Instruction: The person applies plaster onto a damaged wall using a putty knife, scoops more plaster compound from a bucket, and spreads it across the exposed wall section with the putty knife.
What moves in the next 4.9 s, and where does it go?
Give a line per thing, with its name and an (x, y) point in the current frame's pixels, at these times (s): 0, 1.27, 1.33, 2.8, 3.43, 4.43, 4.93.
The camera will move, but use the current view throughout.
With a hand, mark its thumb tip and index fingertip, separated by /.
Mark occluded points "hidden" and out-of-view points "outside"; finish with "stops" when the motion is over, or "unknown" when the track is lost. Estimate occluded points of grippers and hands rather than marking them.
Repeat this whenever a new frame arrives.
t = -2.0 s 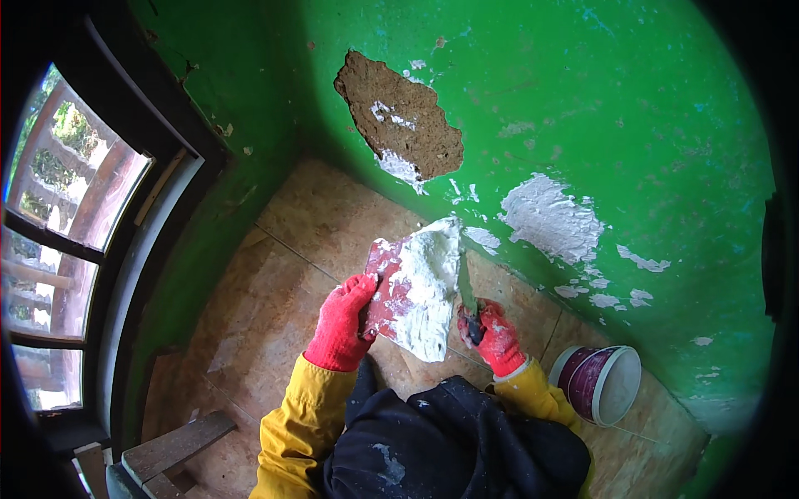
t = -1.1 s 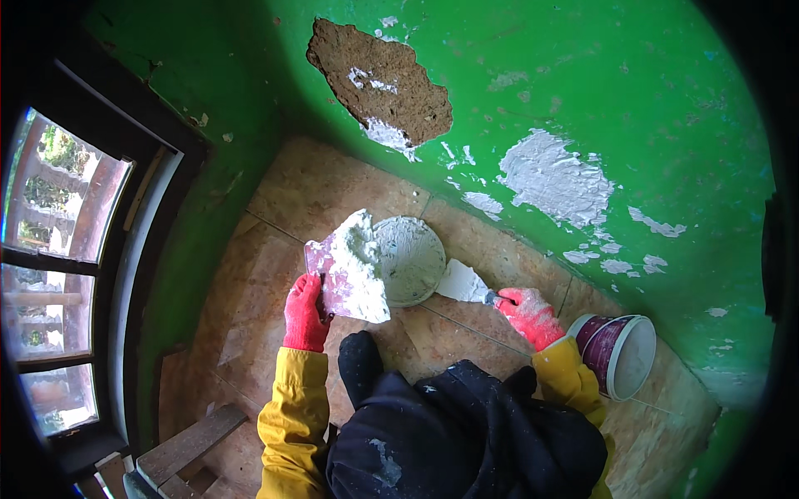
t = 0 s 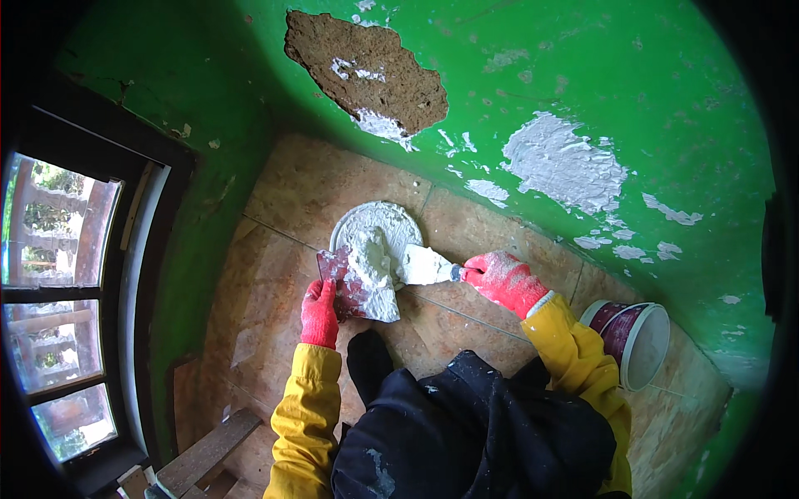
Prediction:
wide red plastering scraper: (360, 277) (572, 278) (582, 284) (269, 172) (266, 106) (271, 109) (275, 100)
putty knife with dark handle: (437, 268) (658, 335) (691, 339) hidden hidden hidden hidden
left hand: (329, 280)/(336, 280) (560, 300)/(565, 296) (570, 308)/(571, 308) (267, 215)/(274, 213) (268, 112)/(273, 123) (274, 146)/(280, 147) (278, 144)/(285, 146)
right hand: (465, 275)/(469, 272) (655, 365)/(666, 351) (687, 373)/(696, 362) (322, 242)/(299, 215) (311, 137)/(295, 121) (285, 116)/(299, 106) (285, 110)/(297, 101)

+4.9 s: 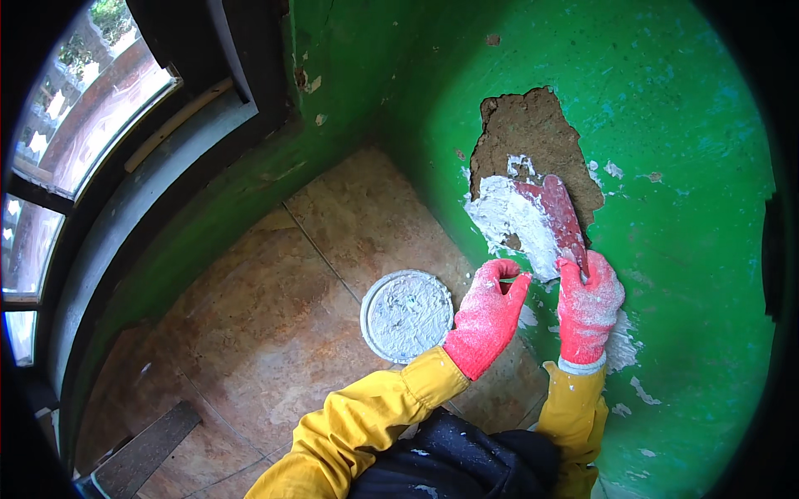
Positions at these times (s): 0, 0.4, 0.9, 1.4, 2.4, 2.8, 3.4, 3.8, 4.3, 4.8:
wide red plastering scraper: (549, 227) (574, 249) (599, 260) (620, 274) (538, 248) (559, 272) (489, 300) (459, 286) (475, 272) (496, 272)
left hand: (527, 278)/(513, 269) (551, 288)/(540, 273) (555, 288)/(546, 272) (543, 282)/(536, 272) (546, 280)/(525, 258) (579, 312)/(556, 278) (515, 329)/(501, 316) (456, 297)/(446, 286) (472, 280)/(460, 276) (491, 281)/(479, 279)
right hand: (564, 261)/(578, 264) (592, 285)/(595, 281) (614, 292)/(617, 287) (634, 306)/(637, 302) (556, 279)/(564, 278) (569, 308)/(577, 306) (510, 347)/(515, 338) (483, 348)/(491, 323) (516, 353)/(515, 337) (532, 362)/(531, 349)

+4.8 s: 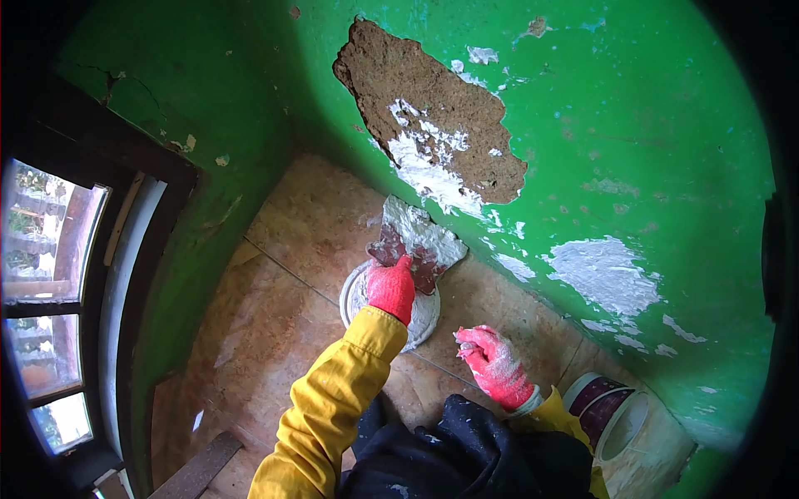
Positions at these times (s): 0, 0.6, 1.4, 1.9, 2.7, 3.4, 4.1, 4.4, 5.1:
wide red plastering scraper: (417, 245) (427, 233) (521, 208) (564, 199) (590, 190) (560, 253) (462, 247) (481, 250) (547, 259)
left hand: (408, 259)/(402, 258) (411, 248)/(411, 238) (498, 166)/(498, 172) (545, 181)/(538, 153) (564, 156)/(554, 124) (549, 206)/(528, 142) (450, 267)/(446, 244) (476, 264)/(468, 244) (547, 267)/(538, 252)
right hand: (466, 351)/(459, 335) (479, 354)/(474, 343) (535, 385)/(535, 373) (563, 397)/(562, 388) (556, 421)/(551, 414) (553, 430)/(553, 422) (539, 414)/(537, 404) (541, 416)/(537, 406) (563, 415)/(560, 406)

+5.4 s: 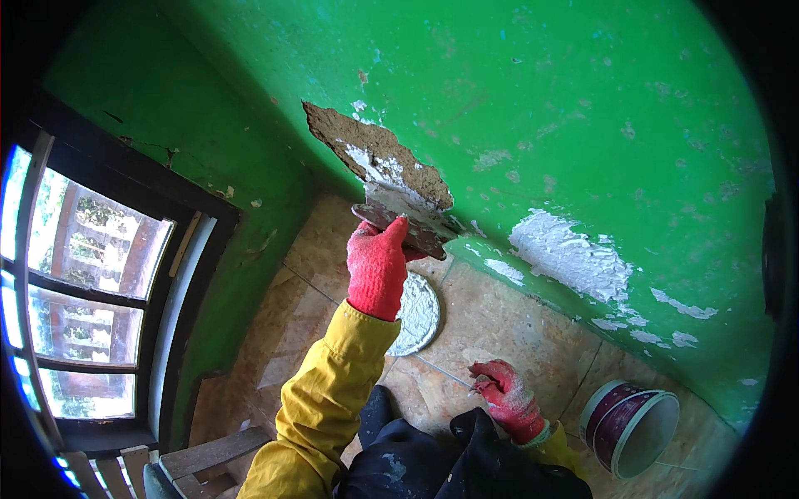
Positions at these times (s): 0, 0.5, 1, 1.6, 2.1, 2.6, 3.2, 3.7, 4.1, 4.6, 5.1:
wide red plastering scraper: (404, 220) (428, 217) (457, 206) (464, 201) (418, 169) (301, 184) (414, 225) (427, 182) (424, 210) (402, 201) (404, 180)
left hand: (402, 218)/(405, 212) (421, 206)/(428, 199) (440, 172)/(444, 165) (421, 149)/(436, 158) (331, 149)/(353, 124) (230, 190)/(249, 155) (381, 195)/(395, 209) (406, 165)/(415, 157) (379, 187)/(391, 190) (370, 188)/(386, 191) (380, 170)/(397, 171)
right hand: (482, 380)/(475, 370) (496, 387)/(491, 379) (506, 395)/(503, 388) (513, 420)/(512, 411) (489, 421)/(484, 413) (485, 421)/(480, 412) (483, 421)/(478, 413) (489, 414)/(486, 403) (485, 385)/(474, 372) (421, 216)/(402, 211) (422, 191)/(411, 188)

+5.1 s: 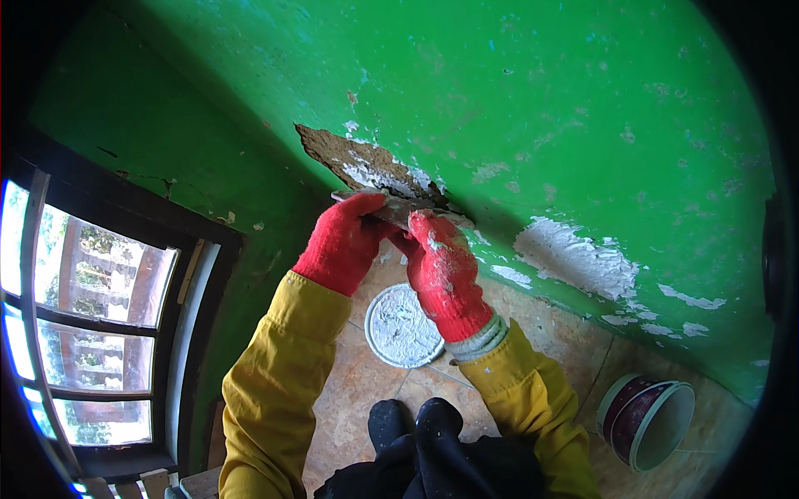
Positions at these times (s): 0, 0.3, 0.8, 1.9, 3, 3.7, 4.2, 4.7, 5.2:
wide red plastering scraper: (402, 210) (380, 208) (311, 217) (279, 300) (358, 296) (350, 291) (316, 288) (341, 280) (343, 277)
round white plaster-covered bucket lid: (403, 326) (403, 326) (403, 326) (398, 327) (378, 284) stops
left hand: (377, 202)/(394, 201) (358, 194)/(373, 195) (307, 227)/(306, 207) (263, 310)/(275, 299) (349, 320)/(356, 314) (341, 313)/(350, 309) (317, 304)/(324, 303) (319, 317)/(322, 305) (328, 313)/(333, 301)
right hand: (420, 220)/(409, 217) (408, 210)/(394, 202) (325, 214)/(305, 212) (355, 371)/(350, 366) (375, 334)/(381, 317) (367, 345)/(382, 317) (342, 330)/(334, 309) (349, 318)/(352, 321) (349, 316)/(353, 321)

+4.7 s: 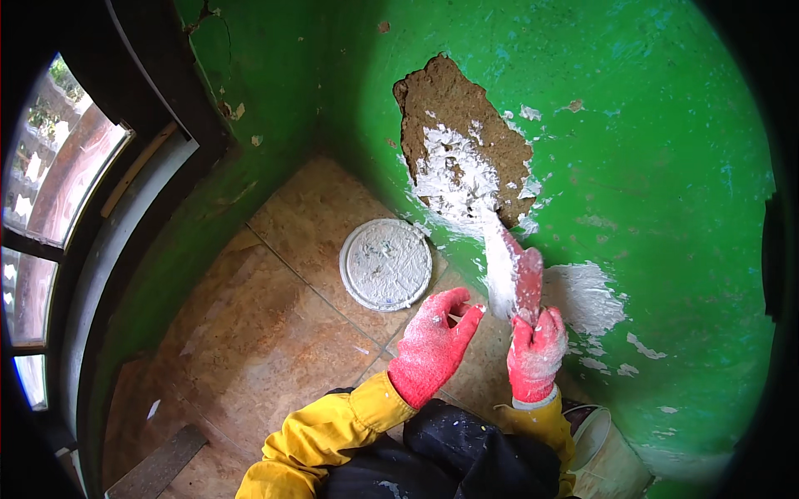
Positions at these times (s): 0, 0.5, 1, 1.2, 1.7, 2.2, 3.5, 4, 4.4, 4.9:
wide red plastering scraper: (513, 272) (515, 269) (519, 262) (510, 274) (498, 259) (496, 257) (489, 251) (478, 257) (484, 256) (485, 249)
left hand: (477, 313)/(465, 295) (490, 309)/(480, 292) (486, 312)/(477, 294) (495, 310)/(481, 288) (513, 297)/(493, 261) (502, 285)/(501, 264) (484, 273)/(478, 259) (467, 269)/(462, 263) (460, 262)/(461, 256) (463, 261)/(464, 256)
right hand: (518, 320)/(528, 324) (515, 317)/(526, 324) (518, 310)/(528, 321) (509, 322)/(522, 320) (495, 320)/(505, 299) (469, 328)/(493, 305) (442, 320)/(475, 291) (464, 322)/(475, 289) (464, 315)/(474, 281) (466, 313)/(478, 280)

